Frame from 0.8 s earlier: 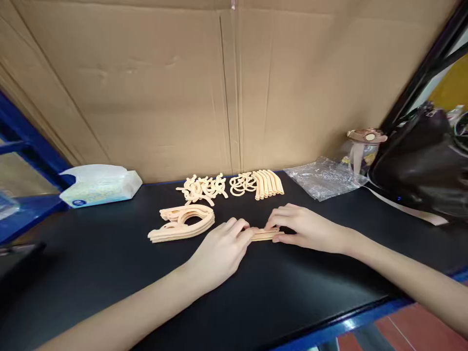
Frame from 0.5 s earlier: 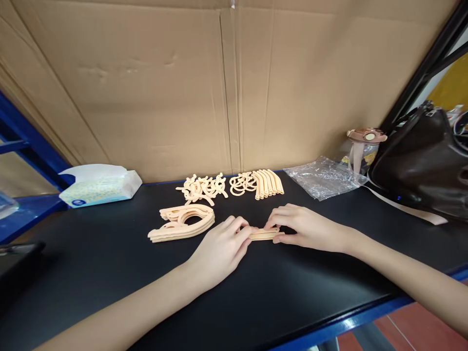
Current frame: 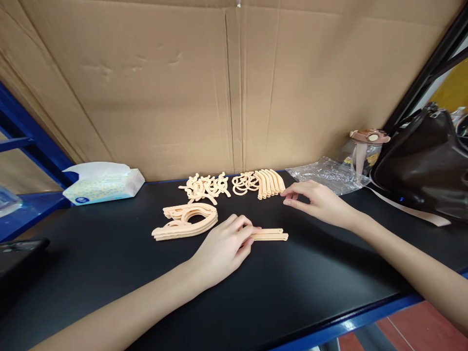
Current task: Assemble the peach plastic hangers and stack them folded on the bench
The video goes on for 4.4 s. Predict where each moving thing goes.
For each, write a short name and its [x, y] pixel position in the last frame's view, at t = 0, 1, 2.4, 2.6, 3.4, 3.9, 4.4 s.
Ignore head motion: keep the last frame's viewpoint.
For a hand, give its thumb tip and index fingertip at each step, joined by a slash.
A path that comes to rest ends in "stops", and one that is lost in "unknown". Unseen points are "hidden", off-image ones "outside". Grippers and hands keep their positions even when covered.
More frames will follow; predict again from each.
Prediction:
peach plastic hanger hook: hidden [252, 180] [245, 205] [242, 208] [241, 214] [238, 218] [238, 218]
left hand: [250, 238]/[261, 236] [253, 239]/[264, 232] [252, 243]/[264, 237] [253, 244]/[266, 238] [252, 246]/[259, 245] [251, 247]/[263, 243] [249, 248]/[259, 246]
right hand: [284, 203]/[282, 200] [250, 183]/[255, 187] [250, 214]/[255, 217] [249, 218]/[252, 222] [251, 220]/[252, 225] [248, 219]/[247, 226] [244, 208]/[249, 215]

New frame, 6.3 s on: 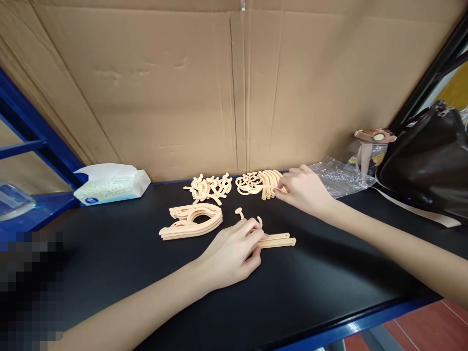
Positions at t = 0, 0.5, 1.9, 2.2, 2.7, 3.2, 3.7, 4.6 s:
small peach plastic clip: [262, 187] [285, 211] [282, 216] stops
small peach plastic clip: hidden hidden hidden hidden [214, 196] [228, 182] [277, 201] [284, 212]
right hand: [277, 187]/[283, 193] [306, 212]/[313, 221] [268, 195]/[271, 198] [230, 197]/[237, 199] [217, 196]/[220, 196] [234, 183]/[238, 186] [295, 203]/[303, 210] [303, 213]/[308, 219]

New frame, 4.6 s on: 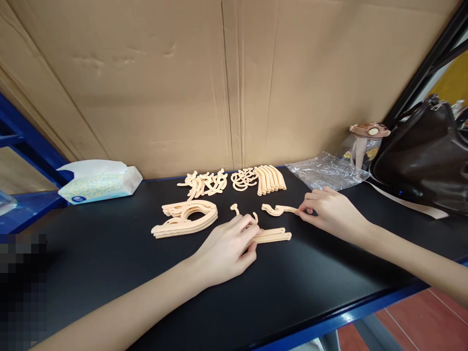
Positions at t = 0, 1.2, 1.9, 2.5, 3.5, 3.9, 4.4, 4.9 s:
peach plastic hanger hook: [238, 214] [238, 214] [238, 214] [244, 215] [279, 205] [281, 211] [265, 209] [267, 210]
left hand: [253, 243]/[263, 241] [253, 243]/[262, 240] [252, 243]/[263, 240] [251, 243]/[261, 239] [249, 239]/[260, 237] [262, 240]/[257, 230] [261, 235]/[253, 237] [265, 240]/[251, 243]
right hand: [298, 208]/[303, 214] [267, 208]/[268, 210] [264, 222]/[254, 219] [267, 221]/[265, 221] [276, 196]/[272, 199] [272, 201]/[264, 198] [272, 210]/[259, 193] [262, 222]/[272, 229]

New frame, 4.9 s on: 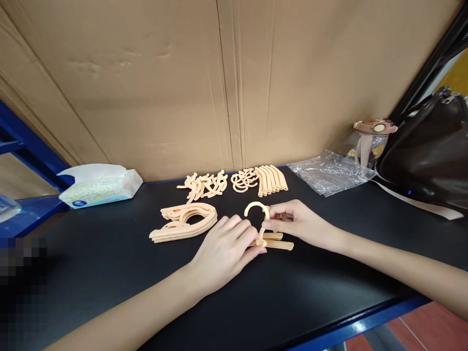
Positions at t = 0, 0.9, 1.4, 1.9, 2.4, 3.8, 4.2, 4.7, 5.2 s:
peach plastic hanger hook: [266, 214] [270, 200] stops
peach plastic hanger arm: [266, 244] [273, 245] [253, 230] [252, 262] [251, 270] [237, 235] [235, 242] [231, 238] [239, 242]
left hand: [265, 245]/[250, 247] [258, 244]/[256, 248] [250, 223]/[254, 222] [261, 235]/[265, 237] [259, 237]/[245, 247] [250, 240]/[247, 246] [245, 238]/[253, 240] [250, 237]/[253, 235] [253, 240]/[257, 234]
right hand: [261, 226]/[272, 233] [267, 203]/[278, 216] [267, 204]/[278, 216] [267, 204]/[277, 216] [266, 204]/[277, 216] [266, 206]/[277, 216] [266, 205]/[274, 215] [268, 204]/[272, 211] [269, 204]/[263, 201]

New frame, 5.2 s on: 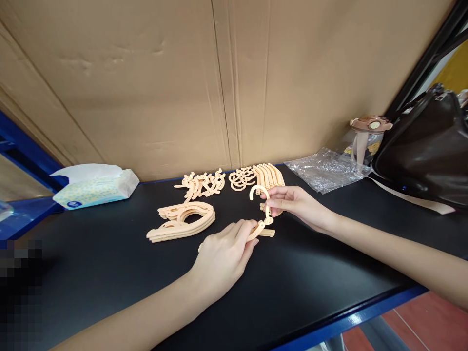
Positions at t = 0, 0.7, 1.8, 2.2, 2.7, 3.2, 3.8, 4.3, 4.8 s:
peach plastic hanger hook: [268, 198] [266, 204] [265, 207] [268, 201] [269, 198] [270, 198] [269, 198] [266, 207] [258, 213]
peach plastic hanger arm: [237, 241] [243, 242] [242, 242] [243, 242] [240, 242] [238, 243] [238, 244] [233, 251] [234, 258]
left hand: [251, 238]/[256, 232] [256, 244]/[261, 237] [256, 246]/[274, 236] [255, 243]/[269, 229] [255, 239]/[260, 223] [254, 238]/[259, 223] [252, 237]/[258, 224] [261, 239]/[261, 242] [264, 237]/[253, 246]
right hand: [267, 202]/[261, 200] [267, 208]/[261, 206] [265, 215]/[264, 214] [267, 209]/[269, 206] [266, 206]/[256, 185] [265, 206]/[256, 184] [266, 207]/[255, 186] [266, 230]/[253, 187] [262, 235]/[247, 196]

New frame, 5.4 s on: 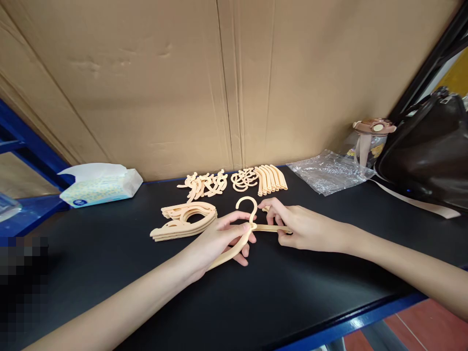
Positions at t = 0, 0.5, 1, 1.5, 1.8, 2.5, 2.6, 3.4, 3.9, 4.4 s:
peach plastic hanger arm: [227, 255] [223, 256] [221, 259] [223, 261] [223, 264] stops
peach plastic hanger arm: [274, 228] [278, 231] [278, 236] stops
left hand: [256, 224]/[257, 220] [253, 223]/[253, 223] [253, 223]/[254, 224] [252, 227]/[258, 226] [252, 226]/[256, 228] [256, 224]/[261, 231] [256, 225]/[262, 232] [259, 226]/[267, 230] [259, 229]/[264, 233] [258, 230]/[259, 238]
right hand: [284, 234]/[260, 214] [286, 225]/[273, 230] [281, 226]/[272, 237] [269, 241]/[269, 244] [272, 243]/[260, 241] [274, 240]/[269, 242] [272, 242]/[270, 244] [273, 238]/[269, 240] [272, 238]/[268, 238] [274, 240]/[274, 243]

